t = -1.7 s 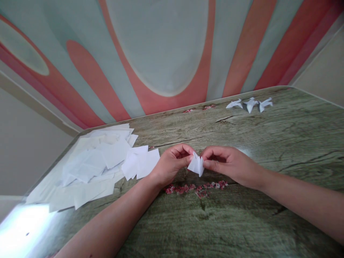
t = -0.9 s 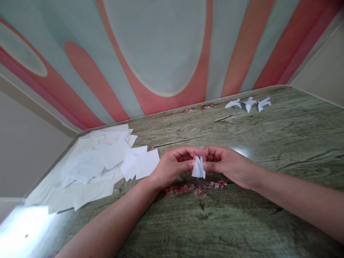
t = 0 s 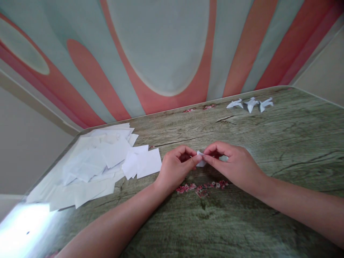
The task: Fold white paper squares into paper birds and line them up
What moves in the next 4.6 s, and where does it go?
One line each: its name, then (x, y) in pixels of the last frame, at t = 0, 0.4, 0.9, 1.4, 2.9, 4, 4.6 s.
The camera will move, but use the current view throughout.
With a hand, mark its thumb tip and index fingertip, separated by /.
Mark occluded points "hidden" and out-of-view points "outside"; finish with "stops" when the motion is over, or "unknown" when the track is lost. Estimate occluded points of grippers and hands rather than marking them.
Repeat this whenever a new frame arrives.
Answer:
left hand: (202, 157)/(197, 159) (202, 156)/(198, 158) (199, 155)/(197, 157) (198, 156)/(195, 156) (196, 158)/(192, 160) stops

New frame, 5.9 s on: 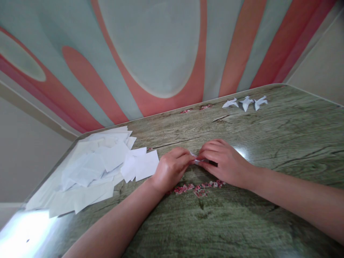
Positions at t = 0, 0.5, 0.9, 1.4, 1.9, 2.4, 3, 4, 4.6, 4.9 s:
folded white paper bird: (196, 159) (196, 163) (197, 163) (198, 165) (197, 165) (199, 166) (203, 169) stops
left hand: (193, 163)/(198, 160) (192, 161)/(195, 162) (190, 158)/(195, 160) (197, 162)/(198, 162) (191, 157)/(195, 160) (196, 164)/(197, 165) (197, 167)/(199, 167) (196, 163)/(193, 167) (196, 160)/(193, 163) (197, 157)/(195, 159)
right hand: (199, 164)/(199, 162) (199, 162)/(198, 164) (201, 162)/(200, 163) (201, 162)/(200, 163) (201, 161)/(200, 162) (202, 159)/(203, 161) (203, 153)/(202, 156) (201, 159)/(199, 158) (201, 156)/(199, 158) (201, 154)/(199, 157)

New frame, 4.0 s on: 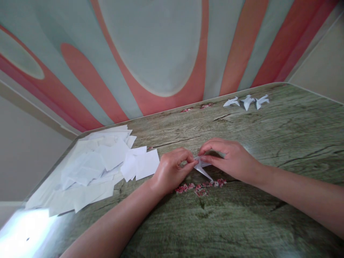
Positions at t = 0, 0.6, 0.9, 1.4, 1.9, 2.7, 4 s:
folded white paper bird: (202, 166) (202, 166) (202, 167) (203, 167) (205, 171) (205, 173) (201, 165)
left hand: (197, 163)/(194, 166) (197, 159)/(194, 162) (198, 157)/(196, 158) (199, 157)/(196, 159) (201, 159)/(198, 163) (201, 158)/(198, 164) (195, 158)/(194, 165)
right hand: (202, 158)/(200, 157) (202, 155)/(200, 157) (202, 154)/(200, 156) (202, 156)/(201, 157) (201, 157)/(198, 158) (201, 156)/(201, 158) (200, 165)/(199, 165)

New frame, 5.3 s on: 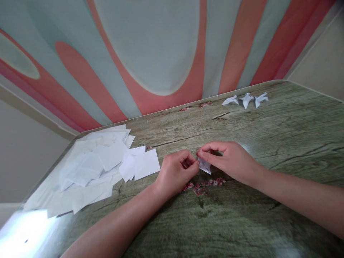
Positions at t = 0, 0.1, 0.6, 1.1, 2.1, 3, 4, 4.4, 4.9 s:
folded white paper bird: (204, 164) (204, 165) (206, 159) (196, 149) (194, 151) (195, 149) stops
left hand: (197, 164)/(195, 170) (198, 163)/(197, 169) (201, 163)/(199, 157) (193, 153)/(190, 154) (195, 152)/(193, 155) (197, 156)/(190, 151) (197, 156)/(192, 157) (195, 156)/(192, 155) (195, 155)/(191, 154)
right hand: (200, 154)/(198, 159) (201, 153)/(199, 159) (202, 149)/(198, 154) (207, 140)/(200, 142) (200, 152)/(201, 154) (200, 152)/(201, 153) stops

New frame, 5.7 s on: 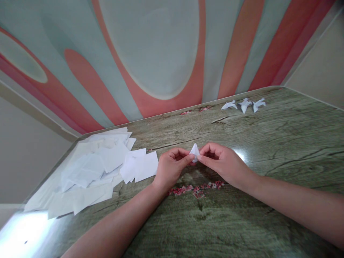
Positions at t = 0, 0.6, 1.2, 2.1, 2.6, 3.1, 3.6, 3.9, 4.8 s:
folded white paper bird: (195, 152) (199, 159) (198, 160) (196, 151) (193, 154) (196, 158) (196, 160) (197, 159) (197, 153)
left hand: (195, 156)/(192, 157) (199, 162)/(196, 164) (202, 162)/(201, 165) (193, 154)/(190, 150) (194, 153)/(189, 151) (195, 157)/(191, 155) (195, 159)/(193, 155) (197, 159)/(192, 150) (199, 159)/(192, 152)
right hand: (198, 157)/(200, 158) (196, 156)/(198, 160) (199, 154)/(201, 159) (196, 158)/(193, 146) (197, 156)/(193, 156) (198, 160)/(202, 163) (201, 163)/(206, 166) (203, 161)/(205, 165) (198, 159)/(205, 159)

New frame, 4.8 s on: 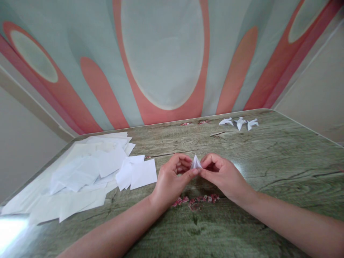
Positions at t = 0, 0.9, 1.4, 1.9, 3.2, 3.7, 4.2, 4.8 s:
folded white paper bird: (196, 164) (197, 168) (197, 173) (197, 169) (191, 164) (193, 166) (194, 166) (194, 172)
left hand: (198, 170)/(192, 163) (198, 170)/(195, 173) (197, 172)/(194, 177) (197, 173)/(194, 180) (190, 164)/(188, 168) (192, 169)/(192, 163) (190, 167)/(189, 167) (194, 170)/(191, 165)
right hand: (197, 170)/(203, 170) (196, 166)/(196, 166) (195, 165)/(195, 168) (194, 168)/(194, 168) (202, 159)/(197, 165) (197, 169)/(192, 164) (197, 166)/(192, 163) (200, 168)/(191, 170)

